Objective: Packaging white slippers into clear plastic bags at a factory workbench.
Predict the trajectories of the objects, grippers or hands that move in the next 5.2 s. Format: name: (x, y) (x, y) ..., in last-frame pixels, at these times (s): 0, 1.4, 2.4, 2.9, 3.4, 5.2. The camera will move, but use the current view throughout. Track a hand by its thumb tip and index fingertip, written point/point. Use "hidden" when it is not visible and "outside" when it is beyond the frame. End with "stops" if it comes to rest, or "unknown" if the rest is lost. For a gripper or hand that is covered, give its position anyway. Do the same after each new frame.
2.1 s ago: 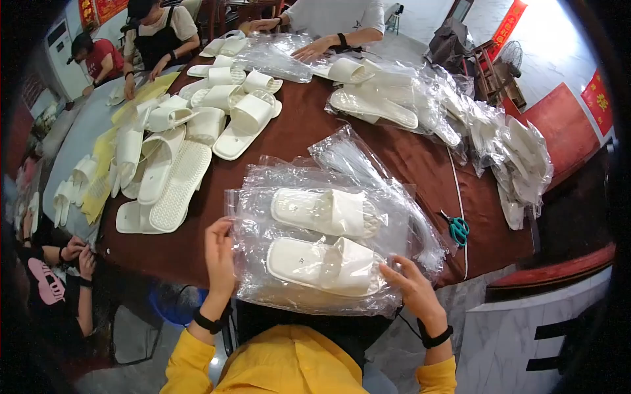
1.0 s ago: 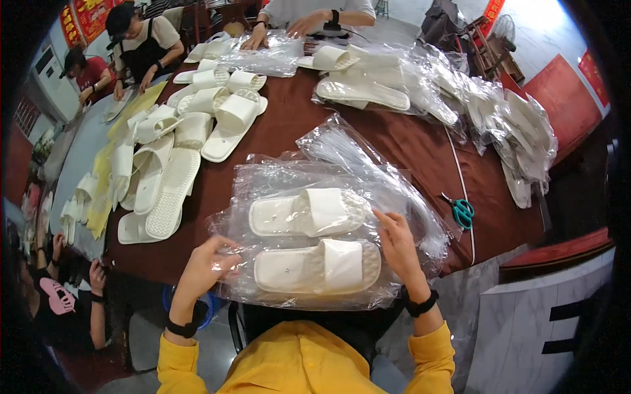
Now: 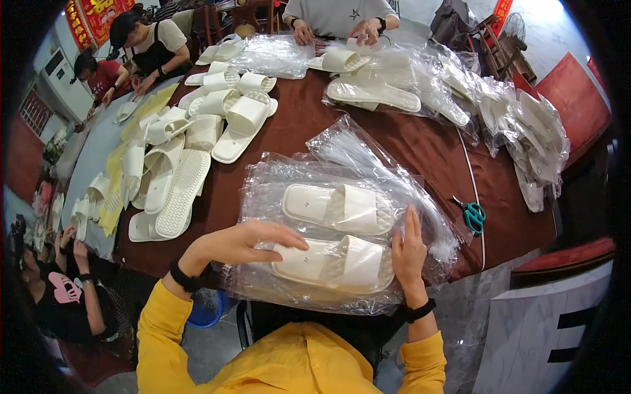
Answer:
white slipper: (338, 208) (334, 214) (130, 177) (279, 215) stops
white slipper: (333, 264) (331, 266) (184, 214) (334, 253) (335, 244) (335, 230)
clear plastic bag: (323, 239) (320, 239) (315, 228) (343, 240) stops
left hand: (284, 262)/(304, 242) (290, 229)/(290, 231) (129, 271)/(140, 250) (284, 309)/(286, 296) (317, 317)/(330, 276) (317, 245)/(312, 224)
right hand: (400, 234)/(412, 206) (398, 234)/(411, 207) (373, 247)/(411, 208) (372, 245)/(406, 208) (414, 259)/(428, 236) (531, 338)/(534, 327)

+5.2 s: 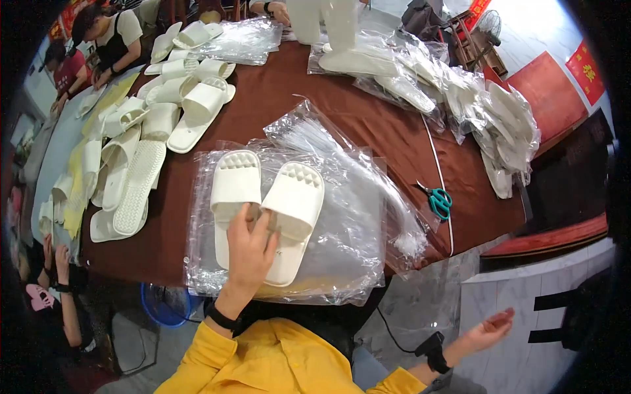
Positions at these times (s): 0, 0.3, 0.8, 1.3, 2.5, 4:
white slipper: (291, 219) (282, 229) stops
thin plastic tie: hidden (497, 306) (424, 320) (303, 317) hidden hidden
left hand: (273, 235)/(267, 214) (254, 260)/(260, 248) (337, 349)/(345, 337) (253, 300)/(251, 296) (241, 227)/(235, 227) (252, 232)/(244, 206)
right hand: (509, 319)/(510, 308) (511, 355)/(520, 345) (389, 373)/(377, 375) (401, 279)/(414, 265) (332, 226)/(325, 201) (265, 171)/(255, 164)

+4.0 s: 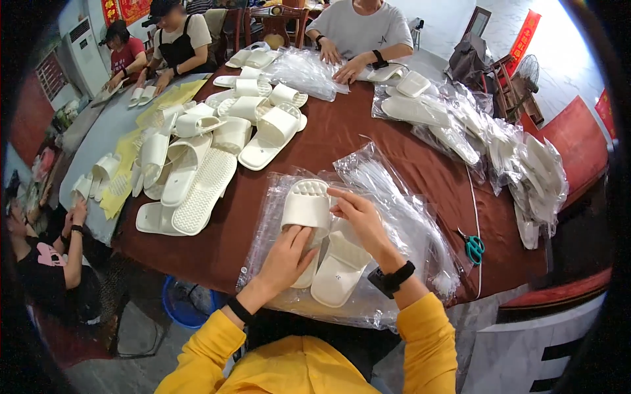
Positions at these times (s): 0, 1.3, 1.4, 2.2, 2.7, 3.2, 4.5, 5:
white slipper: (306, 219) (303, 246) (303, 246) (303, 246) (303, 246) (303, 246) (306, 217) (252, 206)
white slipper: (343, 262) (343, 262) (343, 262) (343, 262) (343, 262) (343, 262) (350, 250) (297, 243)
thin plastic tie: hidden hidden hidden (337, 198) (335, 200) (325, 204) hidden hidden
left hand: (313, 254)/(312, 229) (332, 196)/(330, 194) (333, 197)/(331, 195) (331, 199)/(331, 198) (330, 203)/(330, 201) (320, 204)/(320, 203) (337, 261)/(340, 236) (285, 244)/(282, 234)
right hand: (337, 201)/(327, 194) (367, 195)/(364, 186) (369, 195)/(367, 188) (344, 201)/(347, 196) (338, 203)/(341, 201) (328, 203)/(333, 201) (396, 251)/(401, 230) (389, 260)/(394, 235)

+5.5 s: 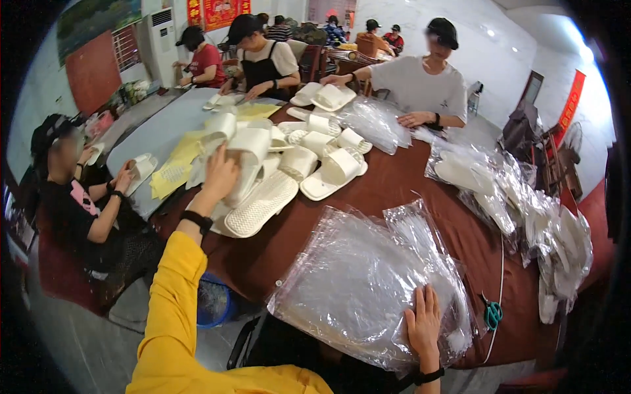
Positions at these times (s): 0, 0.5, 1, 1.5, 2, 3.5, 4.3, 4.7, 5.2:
bagged pair of white slippers: hidden (554, 303) (554, 303) (554, 303) (554, 298) (476, 280) stops
bagged pair of white slippers with label: hidden hidden (561, 281) (561, 281) (561, 281) (546, 297) (519, 308) stops
bagged pair of white slippers: hidden hidden hidden hidden hidden (560, 257) (529, 244) (522, 238) (518, 239)
left hand: (231, 169)/(232, 161) (298, 266)/(315, 251) (377, 330)/(402, 322) (445, 308)/(466, 290) (437, 316)/(462, 298) (436, 316)/(459, 298) (422, 316)/(436, 298) (419, 317)/(432, 309) (414, 313)/(416, 302)
right hand: (409, 312)/(421, 290) (401, 307)/(416, 287) (464, 325)/(471, 308) (530, 336)/(536, 332) (540, 314)/(546, 298) (524, 283)/(529, 274) (529, 287)/(540, 272) (516, 274)/(518, 262) (578, 245)/(573, 237)

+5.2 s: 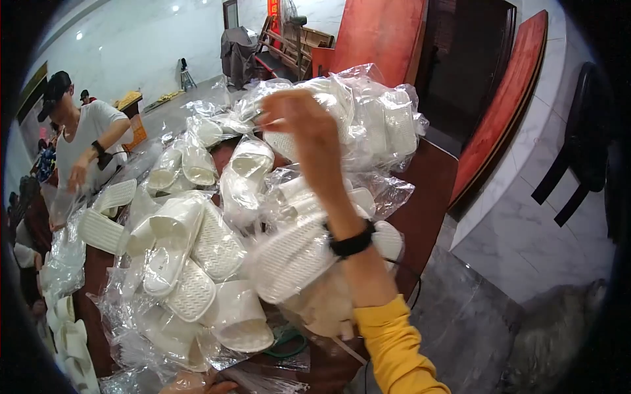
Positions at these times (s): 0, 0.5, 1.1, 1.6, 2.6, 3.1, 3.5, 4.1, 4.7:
bagged pair of white slippers: (385, 123) (385, 123) (376, 119) (319, 108) (183, 339) (197, 300) (155, 392) (174, 371) (146, 381)
left hand: (229, 392)/(225, 374) outside/(233, 380) (222, 379)/(231, 364) (241, 390)/(238, 368) outside outside outside (133, 355)/(127, 340) (96, 370)/(100, 359)
right hand: (284, 100)/(264, 103) (404, 131)/(405, 133) (381, 145)/(382, 147) (367, 138)/(361, 135) (223, 342)/(218, 306) (236, 280)/(232, 275) outside outside outside

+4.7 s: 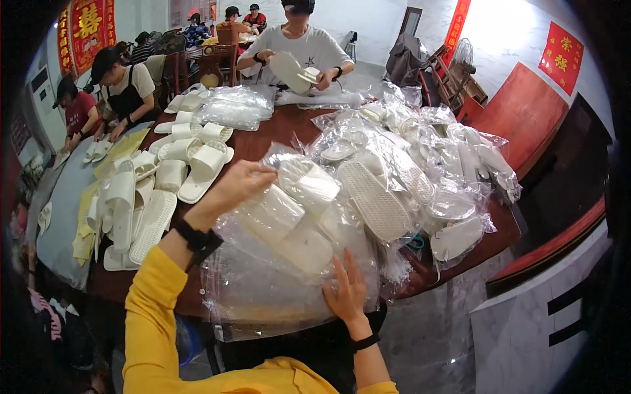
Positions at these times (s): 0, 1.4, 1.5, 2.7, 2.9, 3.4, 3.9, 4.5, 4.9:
bagged pair of white slippers: (301, 215) (302, 251) (302, 252) (298, 247) (296, 248) (298, 248) (296, 248) (303, 247) (305, 249)
left hand: (274, 178)/(275, 177) (260, 321)/(263, 308) (258, 319)/(259, 304) (214, 287)/(197, 251) (216, 273)/(198, 232) (225, 302)/(226, 300) (204, 261)/(215, 251) (263, 262)/(265, 239) (259, 278)/(265, 243)
right hand: (327, 282)/(333, 257) (347, 259)/(379, 233) (347, 259)/(378, 230) (335, 263)/(333, 242) (334, 259)/(333, 239) (351, 247)/(349, 232) (351, 245)/(350, 233) (359, 245)/(348, 230) (358, 246)/(348, 229)

